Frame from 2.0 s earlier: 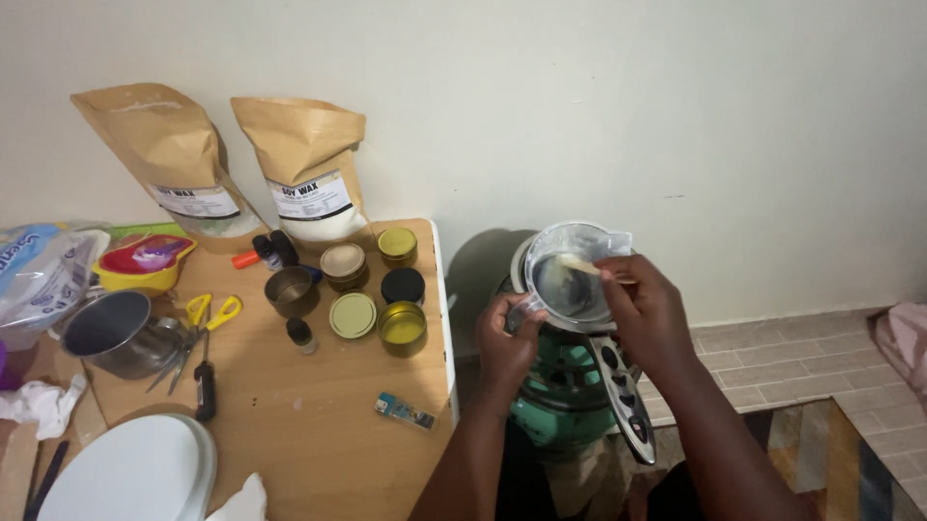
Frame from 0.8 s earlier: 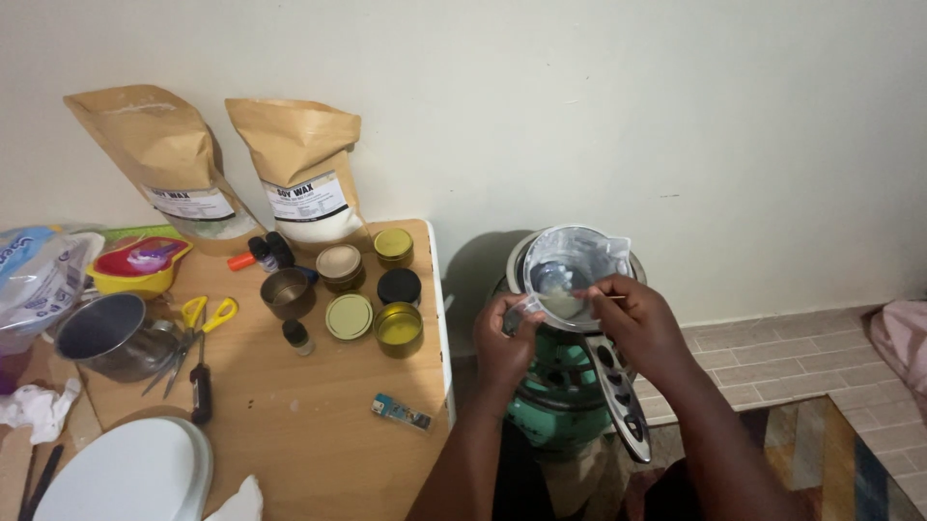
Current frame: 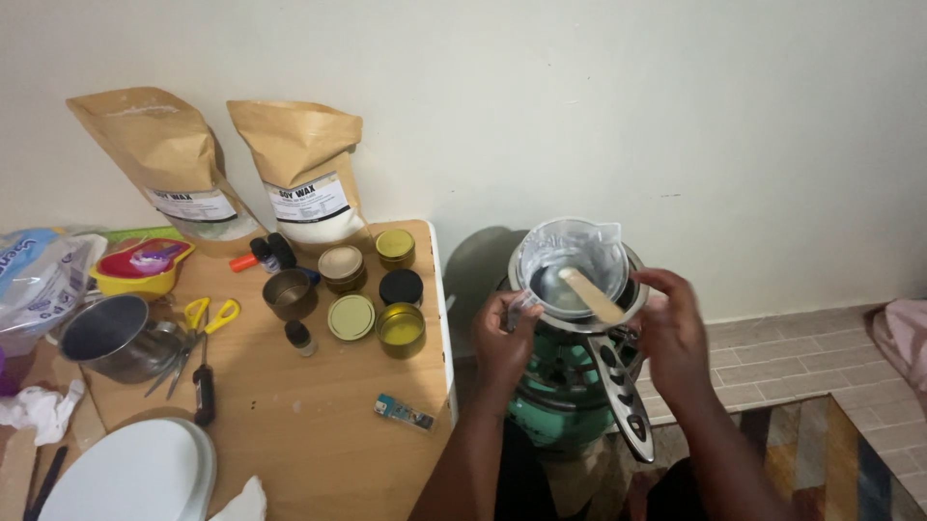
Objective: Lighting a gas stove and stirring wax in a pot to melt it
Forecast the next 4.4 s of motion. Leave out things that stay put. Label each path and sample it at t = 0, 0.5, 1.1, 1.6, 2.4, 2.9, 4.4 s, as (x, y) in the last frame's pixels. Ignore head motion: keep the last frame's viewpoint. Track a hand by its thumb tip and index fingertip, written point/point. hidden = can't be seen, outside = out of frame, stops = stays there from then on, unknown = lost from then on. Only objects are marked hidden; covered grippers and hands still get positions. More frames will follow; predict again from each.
left hand: (541, 308)/(529, 299) (534, 301)/(526, 295) (528, 298)/(518, 290) (525, 291)/(519, 295) (527, 294)/(520, 295) (521, 305)/(520, 293) (543, 313)/(529, 294)
right hand: (654, 300)/(642, 282) (577, 429)/(586, 398) (547, 398)/(557, 386) (548, 398)/(553, 388) (548, 401)/(563, 379) (550, 401)/(559, 399) (577, 315)/(563, 295)

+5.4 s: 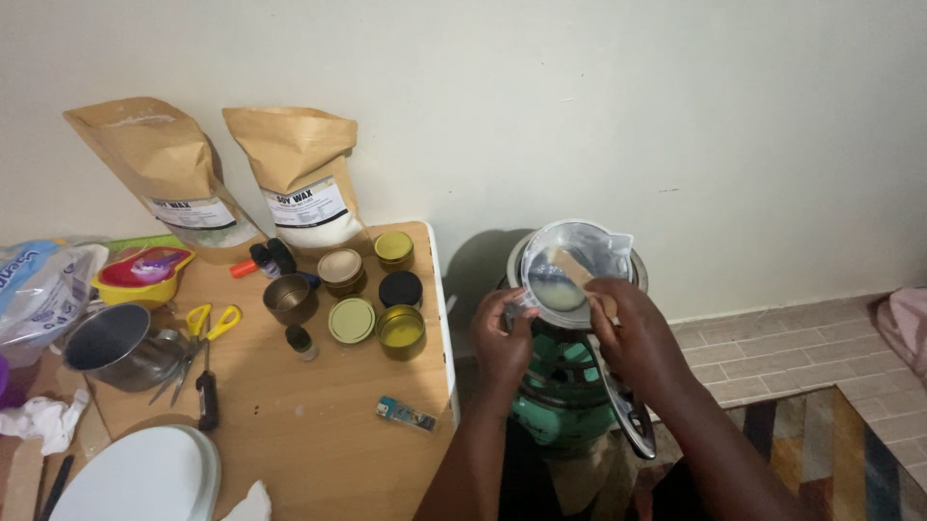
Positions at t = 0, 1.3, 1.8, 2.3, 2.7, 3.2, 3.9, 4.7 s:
wooden stirring stick: (582, 278) (586, 269) (567, 301) (605, 272) (558, 299) (591, 279) (587, 291) (580, 275)
right hand: (592, 297)/(589, 284) (627, 299)/(615, 285) (602, 311)/(588, 301) (630, 281)/(624, 270) (604, 314)/(587, 308) (609, 300)/(593, 283) (603, 284)/(596, 288) (609, 287)/(591, 282)

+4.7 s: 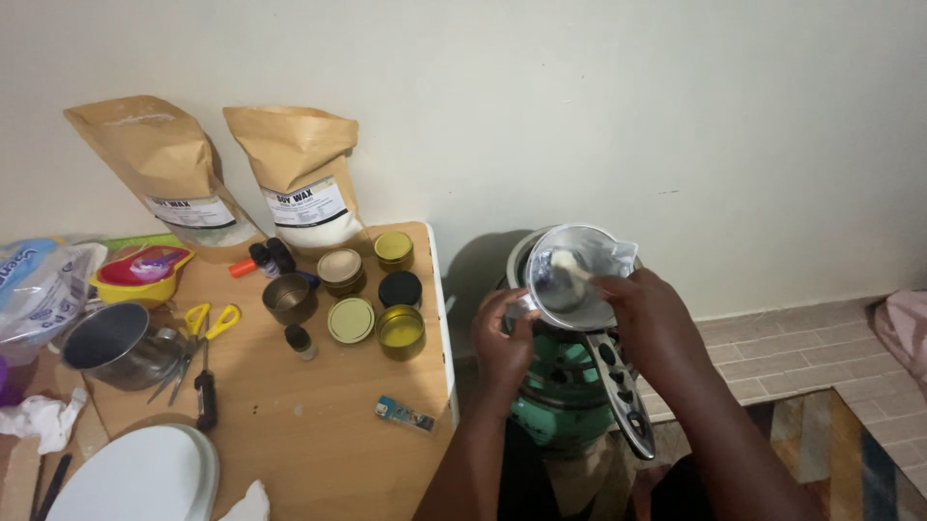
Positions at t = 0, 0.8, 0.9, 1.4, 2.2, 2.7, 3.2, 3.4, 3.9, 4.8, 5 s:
wooden stirring stick: (582, 274) (587, 271) (587, 270) (561, 287) (608, 279) (584, 286) (578, 302) (575, 301) (587, 276) (596, 275) (574, 288)
right hand: (609, 287)/(591, 282) (612, 276)/(603, 277) (616, 277)/(603, 276) (590, 292)/(581, 289) (628, 285)/(624, 273) (599, 287)/(597, 280) (579, 301)/(585, 298) (585, 296)/(579, 295) (591, 302)/(587, 296) (610, 299)/(606, 292) (601, 303)/(578, 296)

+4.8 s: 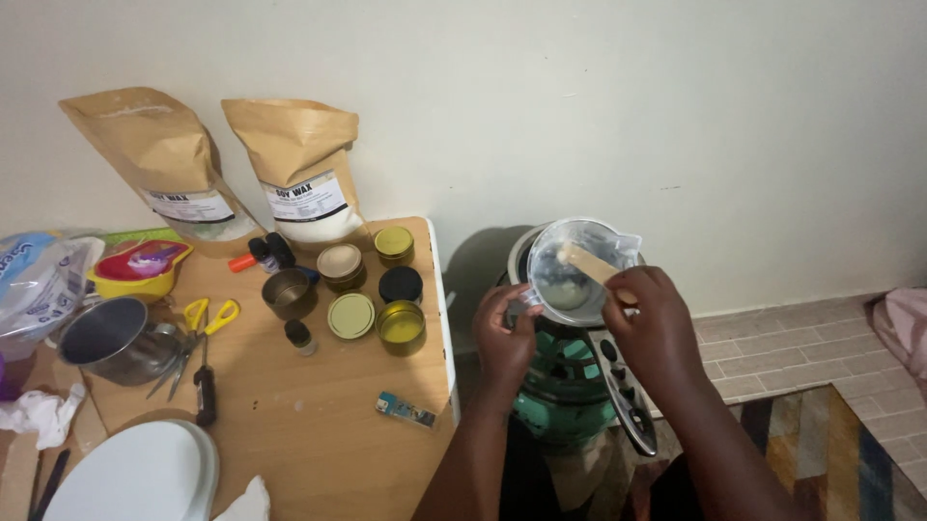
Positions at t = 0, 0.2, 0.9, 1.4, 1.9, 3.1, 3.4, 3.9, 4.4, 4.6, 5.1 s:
wooden stirring stick: (598, 271) (576, 284) (603, 284) (584, 298) (594, 266) (601, 267) (580, 278) (595, 290) (593, 267) (603, 271) (606, 260)
right hand: (612, 295)/(608, 288) (604, 299)/(580, 292) (631, 280)/(621, 270) (610, 289)/(599, 293) (615, 266)/(608, 257) (623, 267)/(621, 263) (593, 276)/(593, 274) (622, 282)/(607, 280) (606, 288)/(605, 285) (615, 288)/(621, 287) (633, 275)/(630, 267)

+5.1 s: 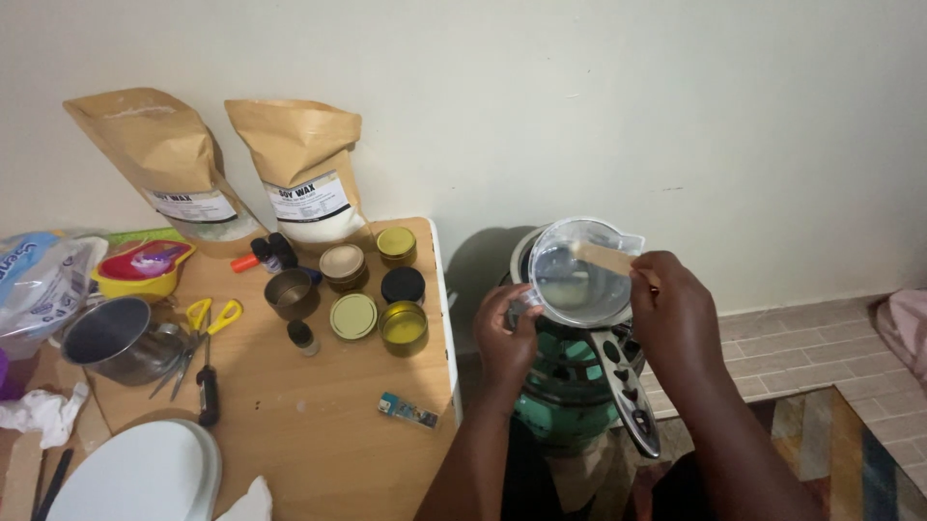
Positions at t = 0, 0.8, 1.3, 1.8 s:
wooden stirring stick: (610, 260) (572, 301) (615, 264) (606, 292)
right hand: (636, 276)/(634, 267) (608, 327)/(577, 314) (645, 272)/(635, 259) (634, 291)/(628, 280)

